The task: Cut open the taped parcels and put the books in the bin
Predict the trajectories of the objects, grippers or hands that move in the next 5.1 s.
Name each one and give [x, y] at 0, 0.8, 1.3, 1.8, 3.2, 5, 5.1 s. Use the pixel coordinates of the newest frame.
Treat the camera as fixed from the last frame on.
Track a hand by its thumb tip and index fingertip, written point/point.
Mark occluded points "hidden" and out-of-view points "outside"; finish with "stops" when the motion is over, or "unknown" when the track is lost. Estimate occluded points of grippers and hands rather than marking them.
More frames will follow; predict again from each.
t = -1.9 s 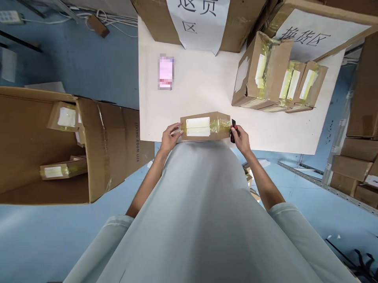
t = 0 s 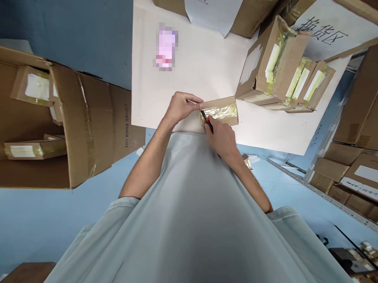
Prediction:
small taped cardboard parcel: [219, 112] [220, 119] [221, 120] [220, 115] [219, 113] [211, 111] [213, 112]
red and black utility knife: [207, 121] [205, 130] [208, 134] hidden [239, 114] [246, 122] [246, 122]
left hand: [205, 107]/[202, 103] [204, 113]/[204, 110] [205, 113]/[204, 111] [204, 108]/[203, 106] [232, 115]/[232, 116] [185, 110]/[186, 106] [187, 109]/[188, 108]
right hand: [207, 125]/[208, 119] [213, 140]/[209, 138] [212, 144]/[211, 138] unknown

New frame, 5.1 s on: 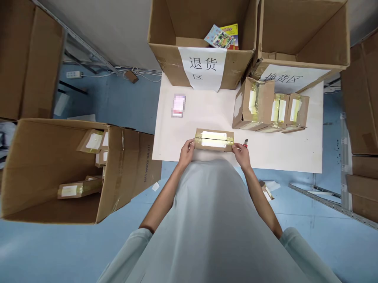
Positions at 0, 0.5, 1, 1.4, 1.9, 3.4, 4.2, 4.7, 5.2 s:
small taped cardboard parcel: [214, 141] [213, 147] [213, 143] [215, 141] [213, 145] [213, 151] stops
pink book: hidden hidden hidden hidden [217, 146] [238, 143] [244, 139] [237, 147] [214, 141]
white packing sheet: hidden [214, 143] [214, 143] [219, 141] [207, 138] [205, 145] [207, 146] [215, 145] [207, 145]
left hand: [194, 141]/[195, 140] [200, 154]/[196, 150] [200, 152]/[202, 141] [220, 140]/[215, 141] [203, 137]/[200, 142] [198, 146]/[194, 148] [199, 146]/[192, 151] [210, 146]/[207, 151] [203, 143]/[204, 144]
right hand: [233, 142]/[231, 145] [231, 144]/[230, 138] [224, 140]/[231, 128] [226, 142]/[232, 128] [232, 144]/[231, 140] [248, 145]/[246, 150] [251, 143]/[248, 147] [246, 148]/[245, 153] [217, 146]/[217, 149]

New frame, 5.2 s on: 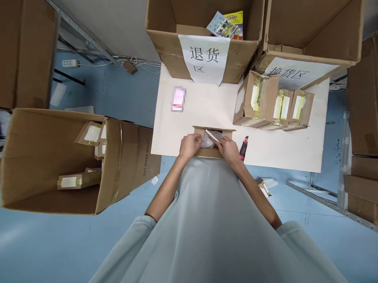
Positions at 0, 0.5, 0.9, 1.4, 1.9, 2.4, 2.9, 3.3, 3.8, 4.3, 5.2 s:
pink book: [213, 138] [223, 137] [229, 121] [218, 113] [229, 99] [252, 104] [255, 80] [247, 102] [260, 123] [252, 97] [223, 128]
left hand: [202, 139]/[204, 140] [203, 136]/[202, 132] [208, 125]/[208, 126] [199, 113]/[199, 113] [222, 133]/[222, 117] [216, 116]/[214, 112] [232, 116]/[236, 108] [223, 108]/[214, 92] [222, 111]/[214, 122] [218, 109]/[204, 112] [202, 115]/[203, 134]
right hand: [216, 142]/[216, 145] [234, 137]/[232, 142] [241, 122]/[235, 125] [226, 148]/[219, 140] [220, 124]/[221, 112] [259, 103]/[240, 99] [235, 111]/[234, 95] [260, 108]/[246, 99] [267, 115]/[251, 112] [258, 114]/[259, 103] [240, 125]/[232, 131]

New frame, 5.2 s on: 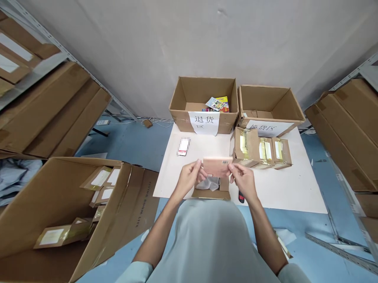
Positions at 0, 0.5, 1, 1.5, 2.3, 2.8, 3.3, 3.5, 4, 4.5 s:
small taped cardboard parcel: [211, 188] [211, 188] [211, 188] [211, 184] [234, 234] outside outside outside hidden hidden
pink book: [217, 167] [215, 159] [207, 106] stops
white packing sheet: [209, 184] [209, 184] [209, 184] [209, 180] [233, 229] outside outside outside hidden hidden
left hand: [203, 159]/[204, 172] [207, 160]/[206, 155] [189, 136]/[186, 131] [199, 180]/[197, 181] [220, 220]/[221, 211] [258, 282]/[255, 261] outside outside [297, 280]/[283, 261] [229, 183]/[226, 180]
right hand: [229, 165]/[226, 169] [221, 161]/[220, 155] [234, 144]/[233, 141] [225, 181]/[226, 183] [251, 267]/[249, 255] outside outside outside outside [255, 186]/[253, 185]

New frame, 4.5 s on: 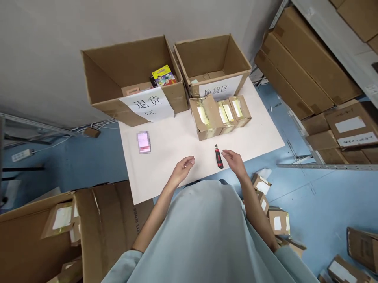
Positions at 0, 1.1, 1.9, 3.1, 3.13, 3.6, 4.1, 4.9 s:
larger taped cardboard parcel: [206, 117] [207, 125] [186, 154] [183, 161] [184, 161] [184, 160] [181, 155] [182, 158]
left hand: [197, 160]/[196, 158] [203, 106]/[203, 103] [160, 158]/[161, 157] [157, 165]/[164, 163] [157, 167]/[163, 165] [164, 181]/[167, 175] [156, 167]/[156, 160] [159, 176]/[162, 171]
right hand: [222, 152]/[221, 152] [212, 138]/[212, 146] [202, 149]/[205, 152] [195, 157]/[198, 154] [197, 158]/[200, 154] [200, 171]/[200, 166] unknown

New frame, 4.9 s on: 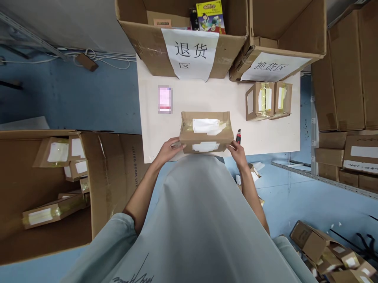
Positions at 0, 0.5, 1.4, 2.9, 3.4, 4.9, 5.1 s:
larger taped cardboard parcel: [206, 132] [203, 136] [208, 136] [214, 119] [222, 120] [215, 123] [212, 125]
left hand: [186, 145]/[185, 140] [185, 140]/[179, 135] [192, 152]/[191, 142] [190, 117]/[184, 121] [227, 115]/[217, 109] [207, 128]/[202, 121] [194, 131]/[188, 122]
right hand: [226, 144]/[225, 139] [222, 141]/[224, 136] [227, 146]/[229, 143] [240, 126]/[234, 121] [263, 121]/[257, 116] [232, 141]/[235, 139] [233, 143]/[235, 141]

